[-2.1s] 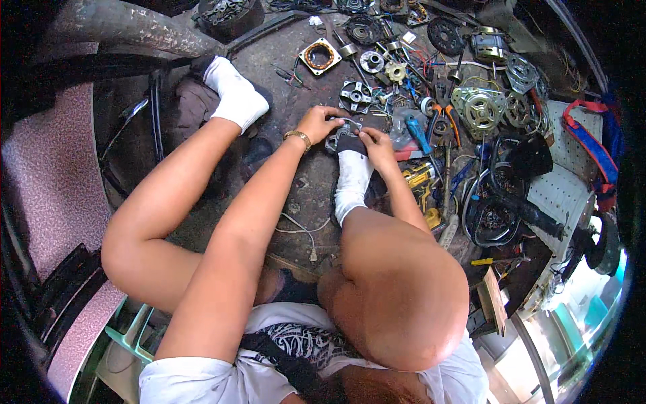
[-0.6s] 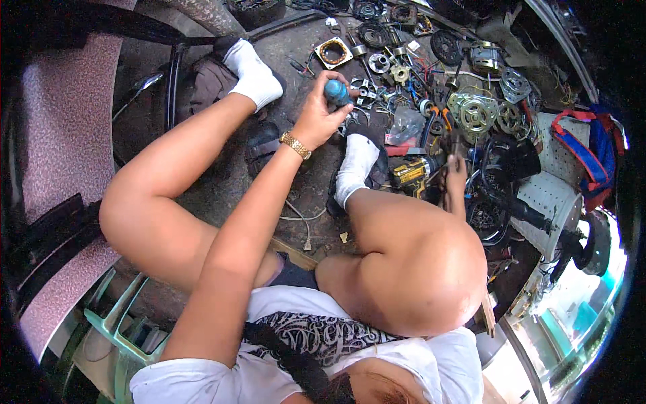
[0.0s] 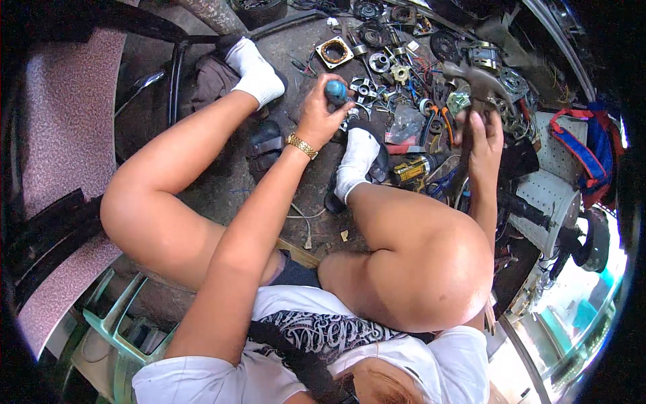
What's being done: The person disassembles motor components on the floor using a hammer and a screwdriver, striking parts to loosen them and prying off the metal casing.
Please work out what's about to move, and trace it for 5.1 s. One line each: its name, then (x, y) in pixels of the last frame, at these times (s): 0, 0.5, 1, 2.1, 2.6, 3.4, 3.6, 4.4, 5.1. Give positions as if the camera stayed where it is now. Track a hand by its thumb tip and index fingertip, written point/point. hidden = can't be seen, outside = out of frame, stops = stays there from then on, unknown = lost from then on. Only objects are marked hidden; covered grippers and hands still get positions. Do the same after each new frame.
blue-handled screwdriver: (336, 93) (337, 90) (328, 94) (338, 91) (374, 73) (386, 90) (386, 89) (406, 109) (459, 160)
claw hammer: (476, 96) (386, 62) (374, 62) (368, 67) (474, 81) (440, 90) (471, 80) (436, 88) (495, 144)
left hand: (351, 102)/(341, 82) (354, 98)/(340, 78) (348, 100)/(334, 81) (353, 100)/(340, 77) (372, 92)/(371, 63) (377, 104)/(387, 78) (377, 103)/(387, 78) (391, 117)/(401, 93) (345, 124)/(345, 108)
right hand: (475, 112)/(472, 104) (386, 80)/(388, 62) (375, 79)/(386, 69) (369, 93)/(377, 81) (465, 88)/(458, 89) (442, 100)/(442, 95) (459, 92)/(461, 84) (408, 104)/(426, 91) (470, 147)/(483, 143)

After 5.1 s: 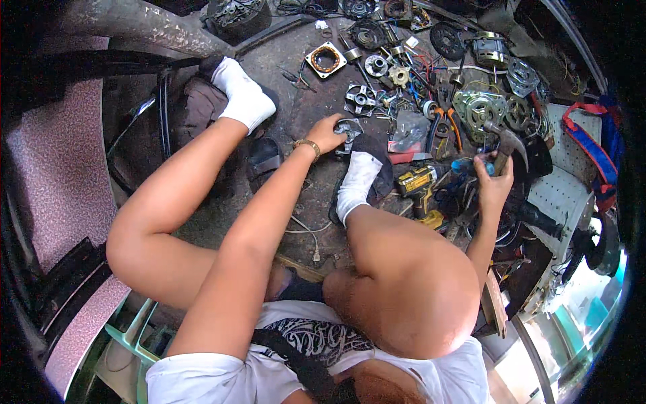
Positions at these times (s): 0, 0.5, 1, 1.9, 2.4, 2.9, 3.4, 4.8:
blue-handled screwdriver: (466, 166) (462, 163) (465, 163) (450, 151) (406, 136) (417, 138) (413, 136) (402, 112)
claw hammer: (504, 153) (500, 148) (502, 149) (495, 132) (456, 112) (441, 109) (469, 154) (533, 119)
left hand: (344, 135)/(343, 117) (349, 136)/(348, 118) (336, 124)/(336, 116) (334, 129)/(340, 127) (352, 136)/(345, 107) (413, 147)/(412, 126) (421, 149)/(412, 130) (401, 121)/(392, 104)
right hand: (477, 157)/(492, 151) (473, 155)/(487, 149) (476, 155)/(492, 148) (463, 141)/(480, 131) (416, 134)/(435, 111) (410, 137)/(428, 111) (473, 168)/(478, 159) (515, 138)/(513, 121)

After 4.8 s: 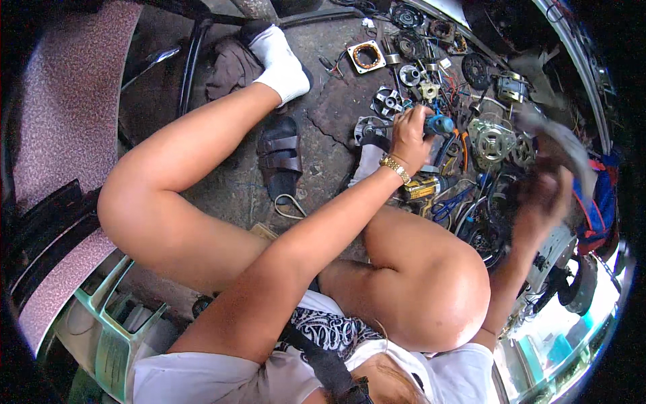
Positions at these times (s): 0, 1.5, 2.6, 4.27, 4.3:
blue-handled screwdriver: (435, 125) (438, 131) (404, 106) (382, 102) (385, 102)
claw hammer: (550, 162) (487, 129) (421, 86) (485, 85) (485, 86)
left hand: (432, 133)/(429, 115) (371, 121)/(378, 114) (397, 127)/(399, 99) (384, 125)/(385, 101) (390, 124)/(390, 98)
right hand: (533, 172)/(534, 158) (452, 137)/(468, 127) (405, 121)/(416, 88) (458, 98)/(461, 80) (450, 102)/(456, 84)

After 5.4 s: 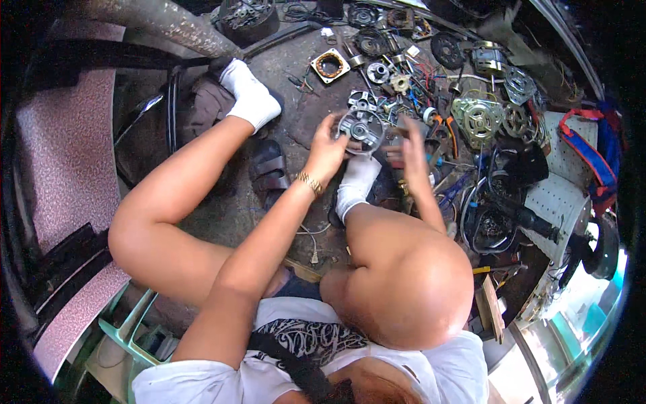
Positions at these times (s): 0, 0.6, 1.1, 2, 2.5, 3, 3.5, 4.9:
claw hammer: (440, 149) (440, 149) (440, 149) (440, 149) (440, 149) (440, 149) (429, 151) (481, 151)
round silver motor end casing: (359, 131) (344, 163) (340, 161) (342, 127) (343, 131) (340, 135) (339, 128) (343, 133)
left hand: (347, 136)/(345, 117) (342, 161)/(340, 142) (341, 158)/(332, 141) (332, 122)/(332, 113) (334, 127)/(333, 121) (329, 130)/(330, 125) (329, 124)/(323, 114) (424, 156)/(421, 142)
right hand: (407, 140)/(407, 126) (362, 138)/(359, 141) (353, 133)/(352, 140) (353, 113)/(350, 110) (354, 119)/(351, 114) (366, 123)/(368, 117) (414, 159)/(438, 151) (465, 161)/(490, 152)

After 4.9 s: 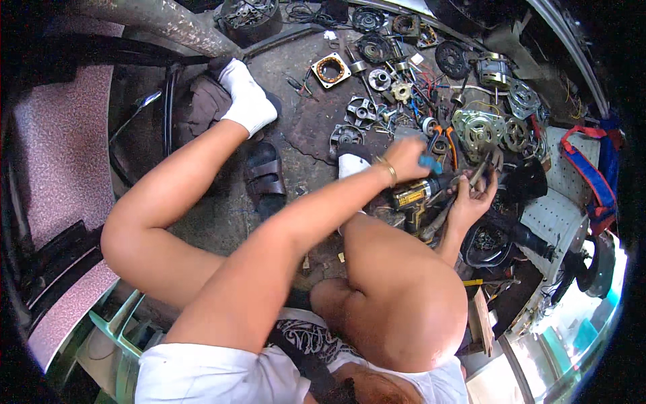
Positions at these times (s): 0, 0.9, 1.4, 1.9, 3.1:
blue-handled screwdriver: (428, 163) (384, 121) (381, 124) (379, 119) (385, 127)
claw hammer: (482, 170) (487, 174) (484, 160) (445, 118) (415, 109)
left hand: (426, 169)/(424, 155) (394, 142)/(391, 128) (393, 142)/(389, 128) (394, 137)/(392, 124) (389, 146)/(403, 114)
right hand: (465, 178)/(492, 170) (465, 182)/(495, 170) (459, 178)/(483, 156) (458, 132)/(460, 110) (382, 131)/(405, 108)

